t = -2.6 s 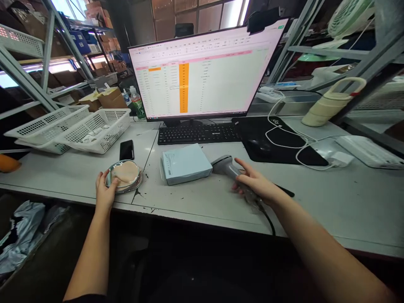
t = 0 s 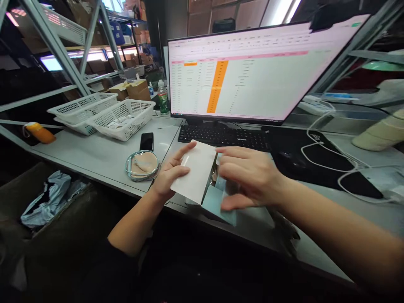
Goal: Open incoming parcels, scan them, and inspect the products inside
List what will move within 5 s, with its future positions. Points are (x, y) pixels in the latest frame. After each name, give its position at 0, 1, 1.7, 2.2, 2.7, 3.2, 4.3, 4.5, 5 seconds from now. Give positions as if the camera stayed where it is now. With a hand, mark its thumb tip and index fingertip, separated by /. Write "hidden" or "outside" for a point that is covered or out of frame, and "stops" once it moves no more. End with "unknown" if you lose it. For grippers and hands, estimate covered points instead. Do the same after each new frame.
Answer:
round clear zip pouch with blue trim: (142, 166) (142, 166) (142, 166) (142, 166) (142, 166) (142, 166) (125, 158) (118, 159) (187, 184)
light blue cardboard box: (205, 181) (204, 190) (225, 177) (227, 182) (202, 173) (201, 169) (180, 159) (168, 158) (174, 157)
left hand: (189, 167)/(192, 141) (187, 200)/(186, 209) (209, 208)/(193, 171) (192, 198)/(190, 173) (188, 188)/(190, 172) (194, 185)/(188, 165) (116, 168)/(116, 166) (99, 169)/(102, 166) (166, 193)/(158, 168)
right hand: (220, 210)/(217, 186) (246, 207)/(242, 214) (259, 204)/(241, 200) (245, 186)/(232, 183) (227, 174)/(218, 162) (215, 156)/(222, 119) (195, 154)/(195, 148) (173, 162)/(180, 134) (192, 208)/(196, 171)

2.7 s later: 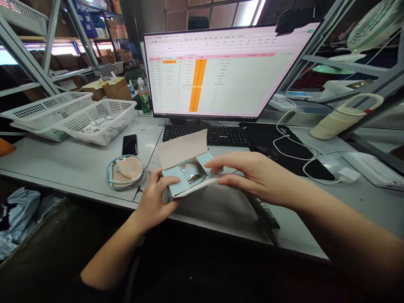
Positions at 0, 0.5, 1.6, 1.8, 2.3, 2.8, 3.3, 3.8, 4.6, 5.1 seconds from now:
round clear zip pouch with blue trim: (125, 172) (125, 172) (105, 167) (95, 170) (175, 193) (192, 177) (215, 211) (213, 224) (212, 231) (210, 187)
light blue cardboard box: (189, 175) (189, 171) (167, 161) (154, 163) (159, 162) stops
left hand: (176, 194)/(178, 178) (182, 190)/(174, 170) (95, 179)/(95, 177) (70, 185)/(75, 180) (153, 205)/(142, 176) (171, 175)/(176, 166) (180, 195)/(176, 176) (183, 209)/(184, 189) (183, 195)/(182, 181) (177, 167)/(186, 166)
right hand: (215, 179)/(204, 166) (201, 159)/(205, 120) (182, 155)/(181, 149) (159, 167)/(165, 137) (182, 217)/(183, 177) (230, 210)/(234, 185) (225, 204)/(213, 194) (224, 211)/(222, 211) (226, 204)/(227, 215) (230, 213)/(221, 215)

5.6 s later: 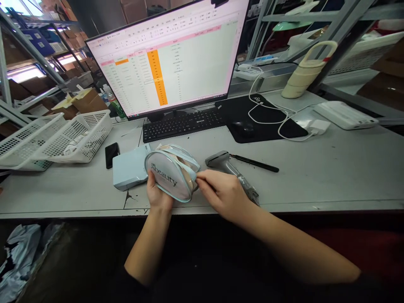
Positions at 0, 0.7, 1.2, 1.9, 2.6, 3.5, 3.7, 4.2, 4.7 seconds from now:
round clear zip pouch with blue trim: (172, 173) (171, 187) (141, 183) (168, 178) stops
beige adhesive bra: hidden (177, 178) (207, 188) (184, 206) (191, 194) (199, 222) (203, 232) (200, 202) (221, 191)
left hand: (150, 167)/(160, 160) (148, 182)/(143, 171) (125, 182)/(114, 173) unknown
right hand: (198, 181)/(189, 181) (187, 200)/(195, 204) (225, 182)/(221, 189) (195, 195)/(193, 198) (214, 221)/(193, 176) (225, 251)/(200, 187) (221, 254)/(192, 194) (218, 184)/(206, 172) (237, 155)/(234, 149)

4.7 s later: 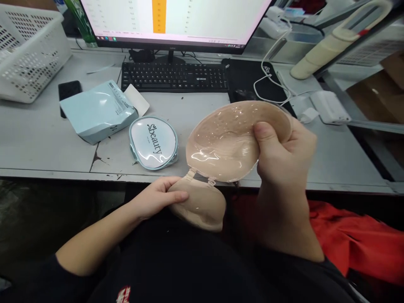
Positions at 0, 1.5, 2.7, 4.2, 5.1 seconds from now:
beige adhesive bra: (218, 164) (225, 162) (227, 157) (209, 172) (197, 178)
left hand: (192, 196)/(199, 187) (188, 186)/(194, 176) (182, 193)/(182, 191) (164, 167)/(189, 160) (169, 158)/(188, 157)
right hand: (255, 123)/(252, 114) (276, 124)/(273, 115) (281, 125)/(280, 114) (216, 154)/(216, 133) (214, 180)/(194, 176)

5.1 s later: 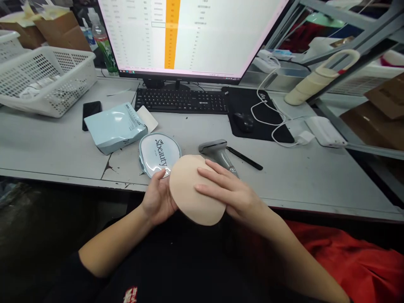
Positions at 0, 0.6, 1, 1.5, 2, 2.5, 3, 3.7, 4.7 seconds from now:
round clear zip pouch with blue trim: (159, 156) (159, 156) (162, 161) (155, 160) (140, 166) (149, 174) (148, 162) (145, 158) (138, 159)
beige adhesive bra: (198, 189) (205, 166) (225, 154) (211, 157) (159, 178) (150, 175) (148, 160) (147, 158) (139, 158)
left hand: (174, 169)/(191, 170) (216, 209)/(220, 176) (180, 149)/(181, 142) (160, 148)/(150, 143) (124, 172)/(129, 167) (132, 183)/(130, 177) (144, 178)/(130, 143) (147, 167)/(130, 159) (134, 143)/(140, 136)
right hand: (213, 193)/(195, 186) (201, 185)/(220, 162) (225, 165)/(230, 152) (212, 174)/(218, 158) (183, 189)/(172, 163) (173, 181)/(155, 171) (161, 169)/(157, 155) (169, 171)/(166, 166) (159, 164)/(163, 169)

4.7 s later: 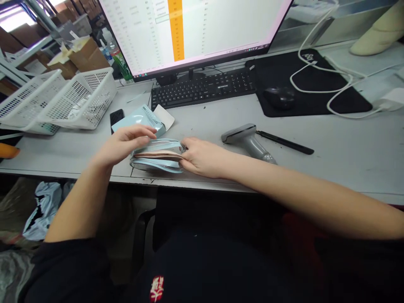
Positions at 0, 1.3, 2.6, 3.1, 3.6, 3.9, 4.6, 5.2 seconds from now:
round clear zip pouch with blue trim: (158, 157) (161, 155) (174, 139) (168, 136) (175, 158) (180, 159) (161, 145) (167, 155)
beige adhesive bra: (158, 156) (164, 150) hidden (174, 130) hidden hidden hidden hidden
left hand: (152, 142)/(156, 135) (164, 143)/(173, 143) (158, 144)/(153, 133) (162, 161)/(137, 150) (169, 161)/(165, 142) (168, 157)/(165, 148) (137, 139)/(138, 132) (144, 147)/(145, 140)
right hand: (178, 159)/(184, 164) (170, 157)/(176, 156) (175, 115)/(171, 114) (199, 130)/(194, 107) (192, 141)/(189, 141) (190, 140)/(187, 139) (190, 153)/(189, 140) (198, 162)/(197, 165)

